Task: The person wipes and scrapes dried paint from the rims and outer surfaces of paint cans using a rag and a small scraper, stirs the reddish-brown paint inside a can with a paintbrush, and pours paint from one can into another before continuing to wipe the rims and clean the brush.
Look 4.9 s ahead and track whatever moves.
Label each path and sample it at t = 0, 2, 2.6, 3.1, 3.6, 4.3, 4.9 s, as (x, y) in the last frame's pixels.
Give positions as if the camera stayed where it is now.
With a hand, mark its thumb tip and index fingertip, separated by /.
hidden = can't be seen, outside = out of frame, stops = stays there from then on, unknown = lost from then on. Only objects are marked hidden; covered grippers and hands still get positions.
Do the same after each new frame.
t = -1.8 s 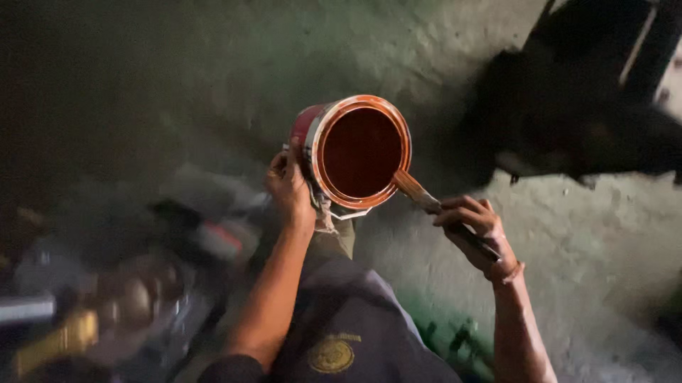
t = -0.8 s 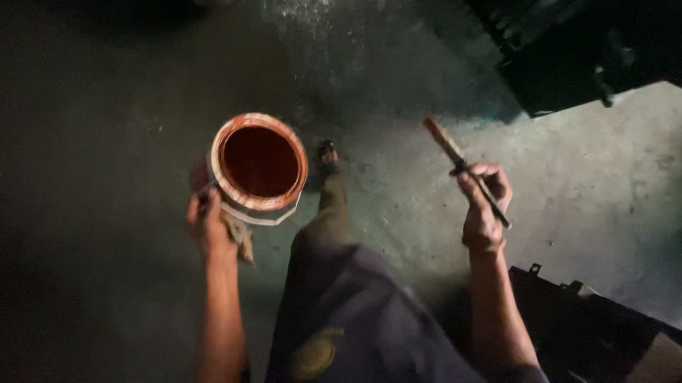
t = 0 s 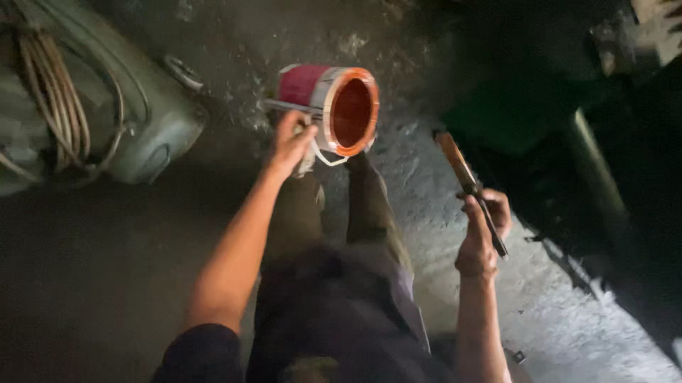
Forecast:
red and white paint can: (330, 109) outside stops
paintbrush: (471, 191) outside outside outside outside outside outside
dirty pale rag: (306, 157) hidden outside outside outside hidden hidden
left hand: (317, 126)/(311, 121) outside outside outside outside outside outside
right hand: (470, 204)/(476, 201) outside outside outside outside outside outside

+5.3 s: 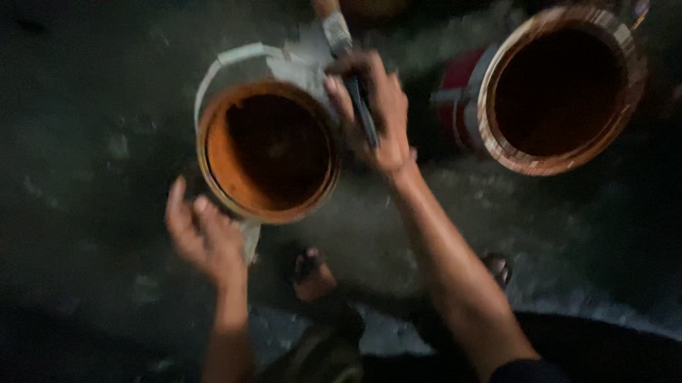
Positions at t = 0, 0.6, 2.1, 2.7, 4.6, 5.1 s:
red and white paint can: (546, 93) (546, 93) (524, 90) (535, 76) hidden hidden
paintbrush: (345, 62) (153, 199) (149, 193) (158, 169) (301, 148) (294, 156)
dirty pale rag: (248, 236) (261, 253) (258, 235) (259, 232) (332, 206) (324, 208)
blue and white paint can: (269, 151) (269, 151) (267, 160) (276, 156) (411, 125) (414, 133)
left hand: (203, 207)/(194, 189) (190, 212)/(201, 206) (194, 196)/(189, 189) (205, 181)/(207, 172) (359, 172)/(345, 170) (350, 174)/(339, 176)
right hand: (325, 85)/(334, 72) (374, 206)/(325, 176) (552, 151)/(535, 143) (647, 86)/(626, 78) unknown

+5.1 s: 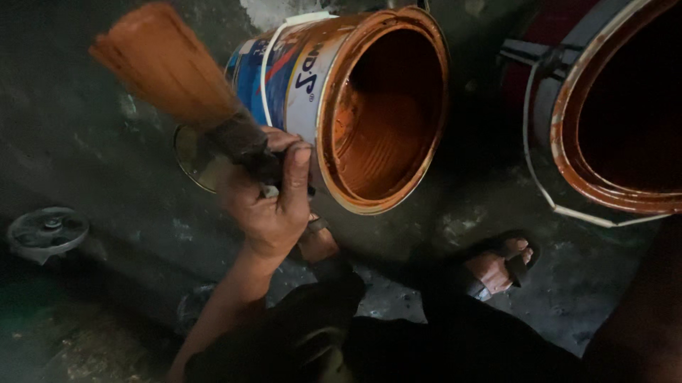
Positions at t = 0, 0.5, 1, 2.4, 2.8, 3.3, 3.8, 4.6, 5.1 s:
red and white paint can: hidden (649, 100) outside outside stops
paintbrush: (226, 128) (152, 110) (105, 97) hidden (189, 211) (206, 188) (382, 179) (104, 129) (217, 136)
dirty pale rag: (270, 190) hidden hidden hidden (275, 238) (289, 256) (249, 222) (189, 174) (216, 186)
blue and white paint can: (346, 104) (329, 119) (235, 112) (230, 101) (230, 101) (230, 101) (230, 101) (230, 101) (314, 148)
long thin stirring rod: hidden hidden hidden hidden hidden (362, 94) (510, 126) (453, 208) (456, 229)
left hand: (303, 148)/(296, 149) (246, 144)/(234, 138) (145, 107)/(155, 98) unknown

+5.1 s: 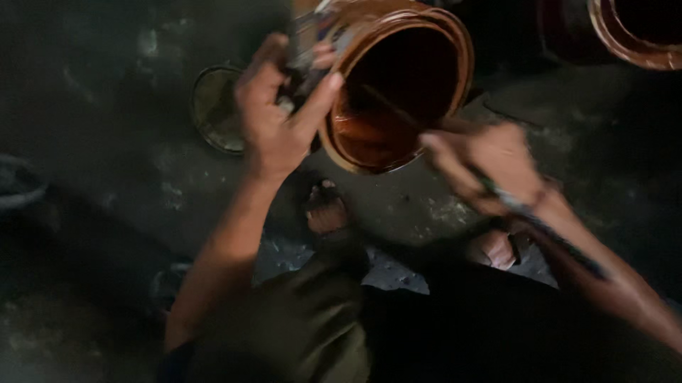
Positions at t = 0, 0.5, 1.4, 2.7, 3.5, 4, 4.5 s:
paintbrush: (304, 48) (312, 41) (309, 37) (360, 30) (346, 27) (341, 31) (332, 8)
dirty pale rag: (286, 103) (300, 100) (301, 97) (327, 87) (315, 86) (315, 84) (310, 66)
blue and white paint can: (386, 83) (402, 91) (398, 80) (407, 80) (405, 80) (404, 83) (408, 79)
long thin stirring rod: (490, 186) (401, 169) (452, 147) (434, 108) (413, 127) (417, 122) (414, 109)
left hand: (330, 77)/(323, 59) (346, 73)/(343, 54) (350, 69)/(348, 55) (379, 66)/(377, 49) (371, 66)/(368, 51) (372, 68)/(368, 52) (362, 44)/(363, 26)
right hand: (432, 150)/(436, 159) (354, 128)/(378, 143) (393, 107)/(414, 128) (360, 93)/(365, 106) (383, 100)/(393, 102) (374, 87)/(388, 93) (369, 77)/(381, 89)

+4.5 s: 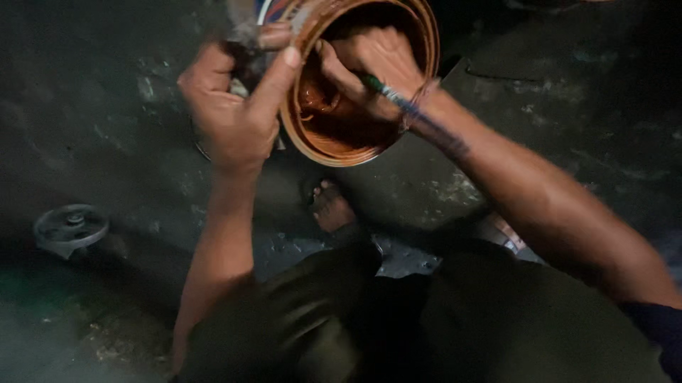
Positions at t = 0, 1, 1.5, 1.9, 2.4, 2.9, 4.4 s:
paintbrush: (243, 27) outside (216, 3) (224, 15) (244, 4) (268, 17) (239, 38)
dirty pale rag: (241, 90) (229, 77) (227, 81) (231, 92) (240, 78) (259, 87) (236, 102)
blue and white paint can: (354, 72) (348, 49) (350, 48) (350, 53) (355, 46) (358, 54) (341, 80)
long thin stirring rod: (389, 94) (398, 143) (451, 166) (414, 152) (382, 119) (402, 91) (386, 84)
left hand: (289, 52)/(282, 34) (273, 46)/(271, 32) (272, 49)/(266, 33) (277, 59)/(270, 46) (290, 40)/(285, 29) (309, 50)/(302, 38) (284, 63)/(276, 48)
right hand: (332, 72)/(351, 80) (354, 115)/(393, 128) (365, 134)/(405, 144) (380, 115)/(394, 106) (330, 87)/(360, 92) (342, 85)/(357, 91) (336, 78)/(351, 78)

